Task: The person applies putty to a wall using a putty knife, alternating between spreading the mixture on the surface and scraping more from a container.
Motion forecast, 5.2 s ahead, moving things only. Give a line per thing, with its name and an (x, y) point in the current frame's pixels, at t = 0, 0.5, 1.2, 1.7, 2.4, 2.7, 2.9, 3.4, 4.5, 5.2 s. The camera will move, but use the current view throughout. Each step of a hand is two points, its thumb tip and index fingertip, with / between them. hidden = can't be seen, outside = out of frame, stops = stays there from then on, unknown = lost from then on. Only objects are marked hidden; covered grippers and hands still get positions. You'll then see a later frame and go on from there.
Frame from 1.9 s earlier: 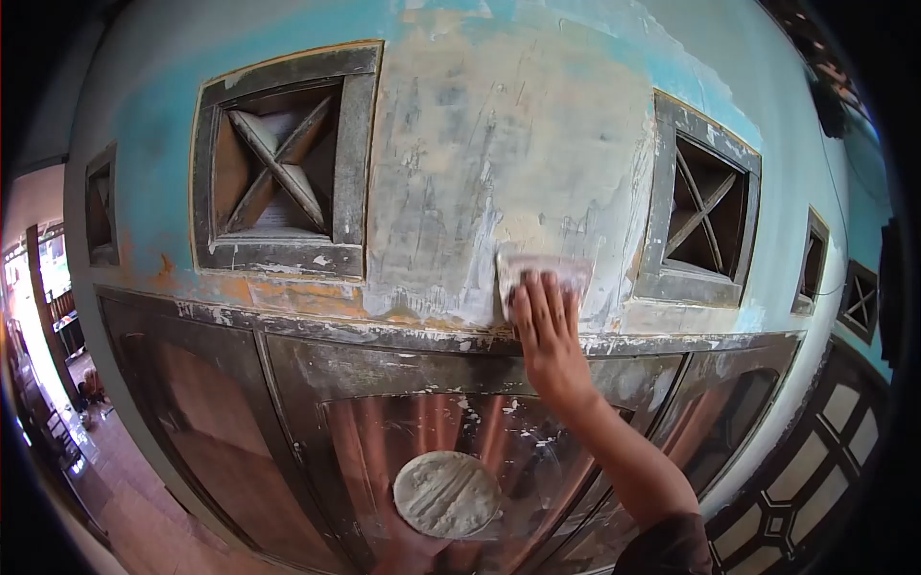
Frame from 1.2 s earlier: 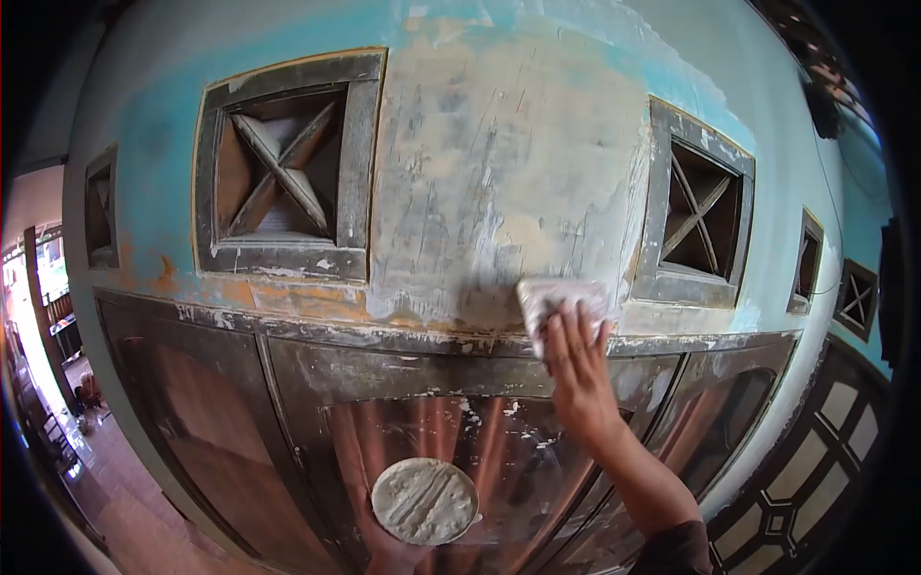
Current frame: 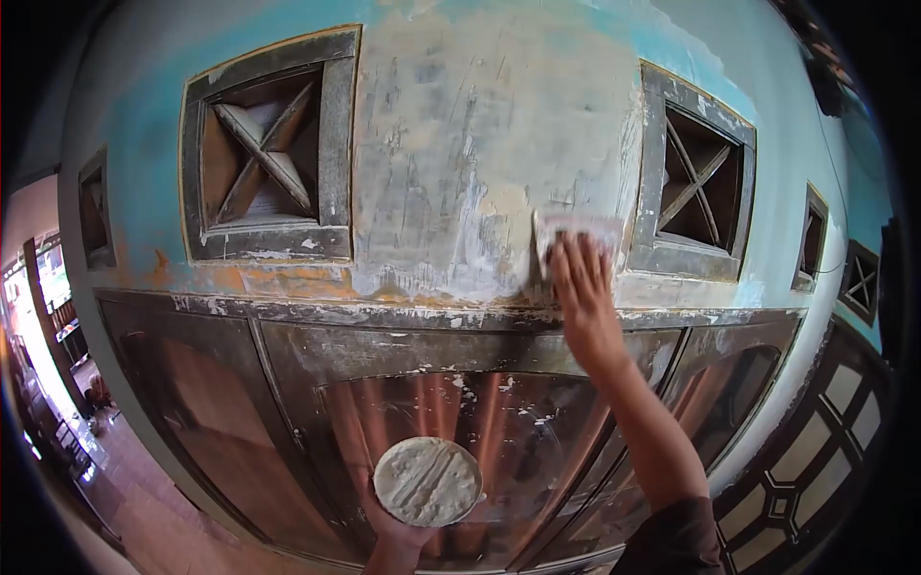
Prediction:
red plastic putty scraper: (577, 244) (561, 240) (536, 319) (565, 314) (569, 402) (562, 420) (564, 423) (576, 422) (564, 481) (561, 476)
round container of putty: (427, 482) (420, 484) (404, 486) (412, 487) (449, 489) (493, 493) (504, 489) hidden (528, 475) (536, 475)
left hand: (358, 471)/(411, 447) (350, 476)/(403, 451) (338, 479)/(390, 455) (346, 479)/(399, 455) (382, 477)/(435, 455) (422, 479)/(478, 459) (436, 477)/(490, 456) unknown
right hand: (576, 293)/(559, 246) (559, 291)/(540, 243) (536, 364)/(517, 322) (561, 357)/(549, 318) (581, 430)/(577, 390) (578, 439)/(575, 427) (580, 443)/(578, 424) (592, 438)/(590, 430) (593, 497)/(568, 485) (591, 488)/(571, 475)

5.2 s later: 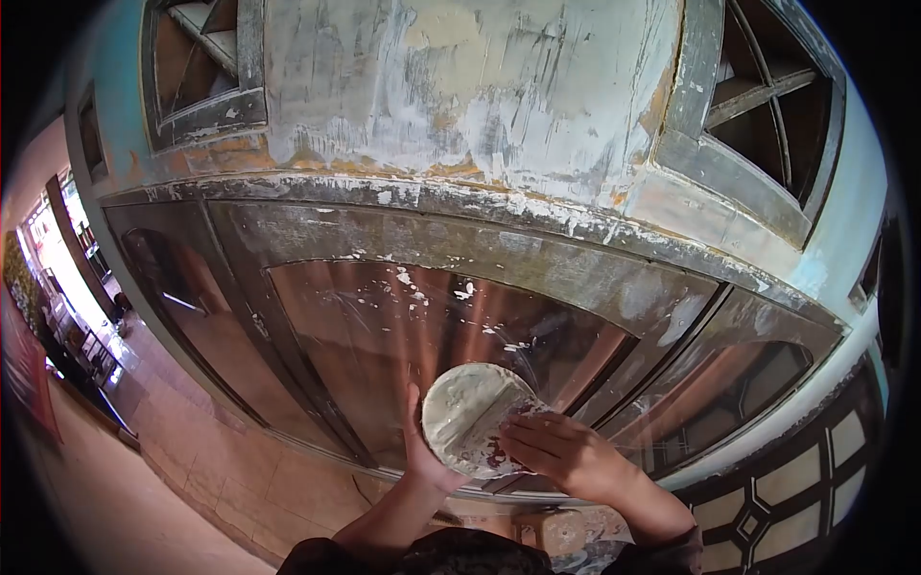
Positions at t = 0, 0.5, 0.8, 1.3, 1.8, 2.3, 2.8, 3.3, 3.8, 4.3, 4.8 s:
red plastic putty scraper: (501, 436) (497, 424) (502, 424) (528, 421) (576, 382) (577, 369) (522, 262) (420, 46) (420, 92) (410, 144) (409, 165)
round container of putty: (479, 420) (475, 411) (475, 411) (482, 412) (494, 422) (477, 420) (433, 407) (385, 410) (335, 414) (362, 407) (368, 408)
left hand: (408, 387)/(482, 377) (404, 382)/(473, 367) (405, 382)/(473, 367) (414, 383)/(484, 372) (424, 391)/(495, 380) (407, 394)/(474, 378) (360, 378)/(420, 358) (317, 384)/(376, 367) (273, 440)/(320, 384) (313, 392)/(358, 371) (334, 393)/(365, 375)
right hand: (535, 465)/(512, 440) (531, 454)/(507, 431) (535, 457)/(510, 433) (562, 455)/(536, 429) (599, 399)/(589, 370) (601, 377)/(591, 341) (548, 323)/(555, 260) (387, 131)/(378, 53) (401, 171)/(379, 104) (405, 209)/(372, 142) (400, 233)/(365, 174)

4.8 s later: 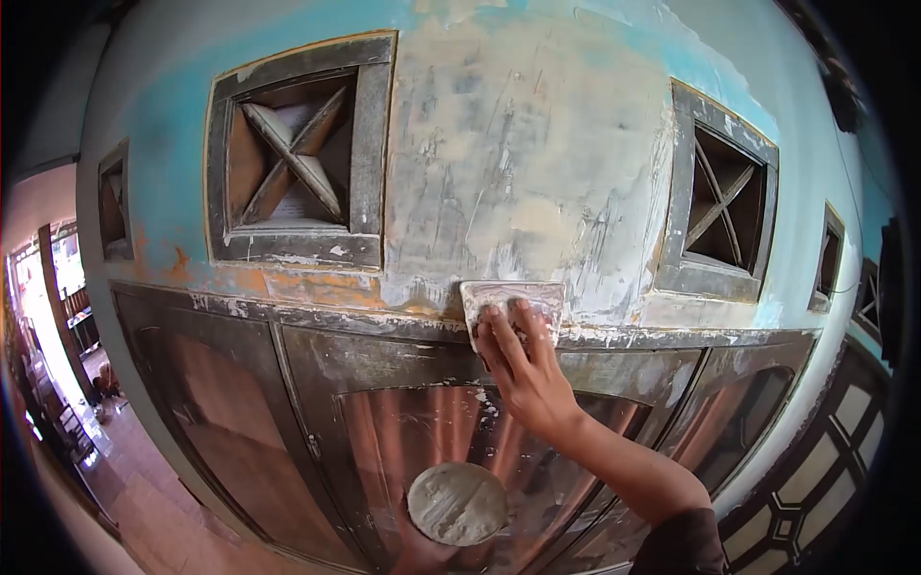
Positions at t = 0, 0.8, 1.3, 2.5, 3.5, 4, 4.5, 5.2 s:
red plastic putty scraper: (511, 313) (527, 257) (518, 302) (582, 289) (617, 288) (608, 417) (605, 437) (598, 476)
round container of putty: (458, 503) (464, 500) (457, 509) (464, 508) (461, 498) (496, 496) (548, 499) (551, 508)
left hand: (429, 495)/(446, 479) (472, 524)/(451, 478) (393, 494)/(444, 476) (402, 492)/(458, 475) (399, 481)/(453, 465) (433, 480)/(491, 464) (483, 483)/(539, 464) (484, 495)/(537, 476)
right hand: (502, 362)/(483, 321) (513, 313)/(498, 266) (508, 352)/(493, 309) (570, 350)/(560, 302) (609, 340)/(598, 298) (612, 442)/(612, 413) (621, 453)/(620, 438) (615, 482)/(607, 474)

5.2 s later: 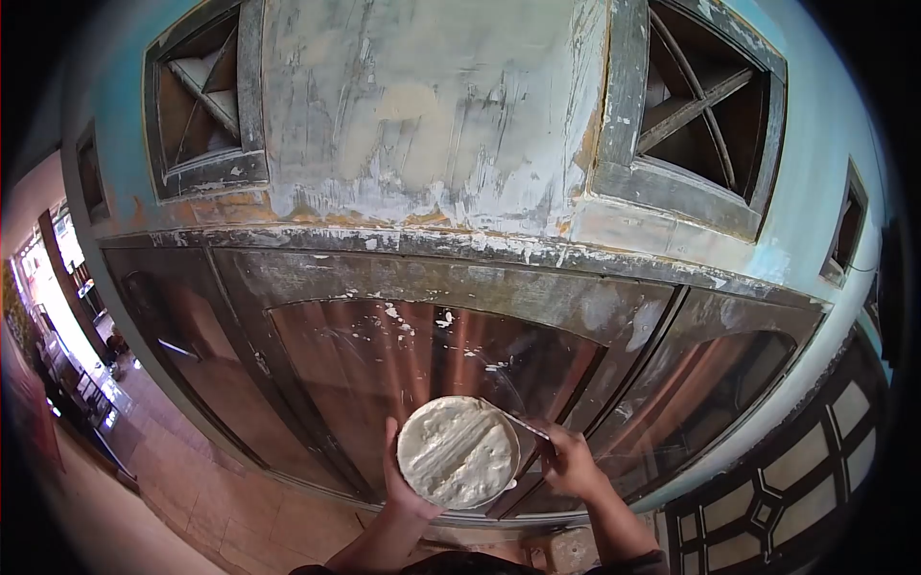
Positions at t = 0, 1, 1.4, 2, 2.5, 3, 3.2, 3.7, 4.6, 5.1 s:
red plastic putty scraper: (524, 424) (528, 430) (574, 414) (487, 462) (474, 454) (476, 453) (474, 452) (491, 444) (553, 362) (527, 227)
round container of putty: (458, 451) (462, 450) (461, 446) (456, 447) (448, 442) (451, 440) (451, 439) (456, 437) (463, 443) (439, 438)
right hand: (545, 435)/(533, 424) (555, 458)/(536, 437) (584, 435)/(576, 415) (523, 495)/(491, 478) (507, 485)/(475, 472) (510, 481)/(478, 467) (511, 482)/(479, 467) (531, 472)/(499, 451) (582, 385)/(583, 350) (512, 284)/(515, 232)

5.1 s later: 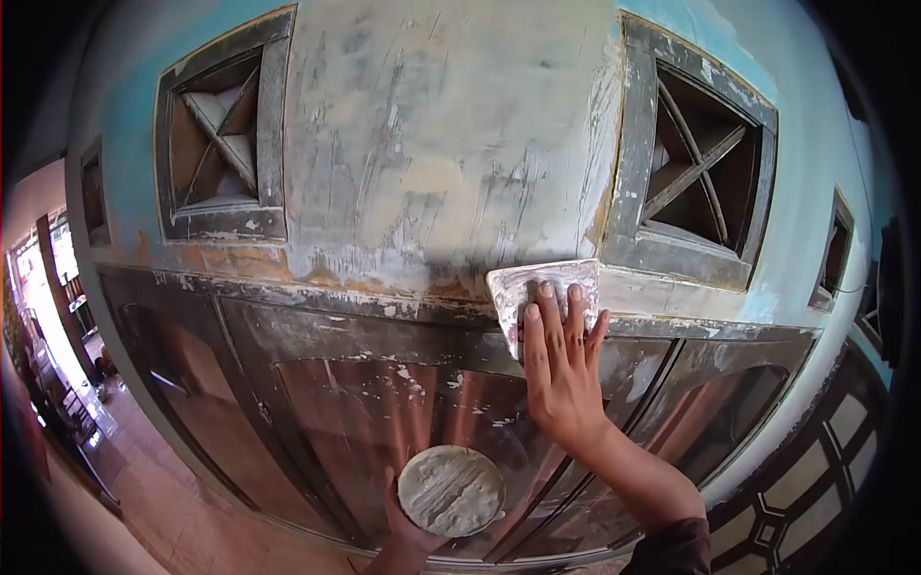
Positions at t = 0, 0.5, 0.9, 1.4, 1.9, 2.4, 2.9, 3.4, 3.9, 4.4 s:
red plastic putty scraper: (544, 300) (537, 268) (528, 312) (527, 312) (534, 321) (521, 326) (526, 330) (532, 329) (518, 336) (525, 334)
round container of putty: (450, 490) (435, 488) (424, 486) (419, 482) (419, 484) (399, 482) (400, 483) stops
right hand: (528, 351)/(533, 306) (518, 321)/(516, 268) (513, 360)/(508, 311) (514, 360)/(510, 311) (524, 371)/(518, 323) (510, 375)/(502, 329) (517, 378)/(505, 332) (521, 379)/(510, 333) (508, 384)/(491, 337) (517, 382)/(504, 336)

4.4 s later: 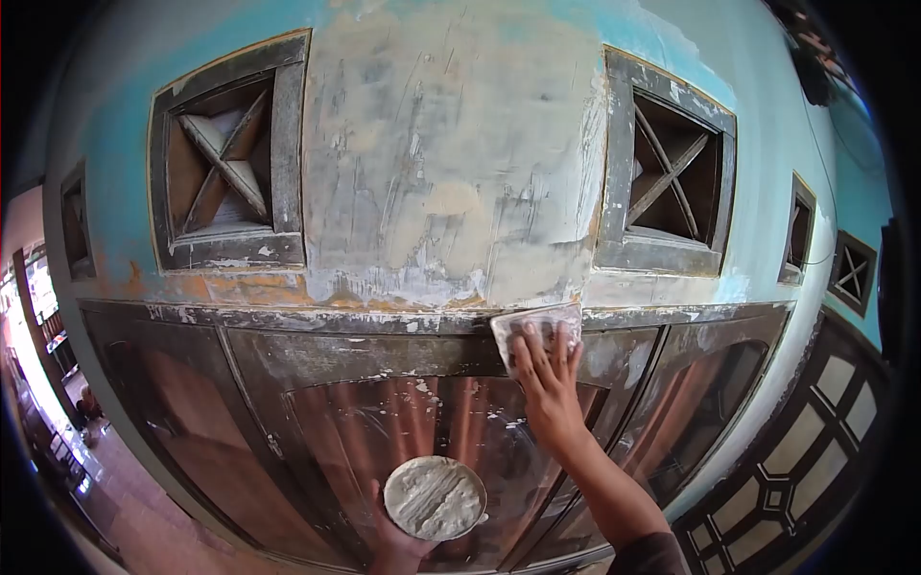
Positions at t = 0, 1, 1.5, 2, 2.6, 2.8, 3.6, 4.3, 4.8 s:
red plastic putty scraper: (537, 335) (540, 335) (545, 331) (539, 334) (536, 444) (539, 450) (558, 473) (552, 495) (555, 487)
round container of putty: (435, 497) (426, 492) (420, 496) (428, 495) (467, 505) (474, 503) (497, 494) (514, 490) (519, 486)
left hand: (371, 483)/(427, 467) (362, 479)/(418, 461) (356, 481)/(411, 463) (363, 480)/(419, 464) (400, 485)/(454, 473) (406, 483)/(459, 469) (432, 480)/(481, 462) (451, 479)/(505, 460) (455, 477)/(513, 455)
right hand: (533, 379)/(520, 338) (537, 378)/(529, 338) (538, 373)/(529, 332) (537, 379)/(526, 336) (551, 461)/(549, 453) (552, 468)/(550, 458) (579, 479)/(577, 475) (586, 510)/(558, 501) (586, 505)/(563, 492)

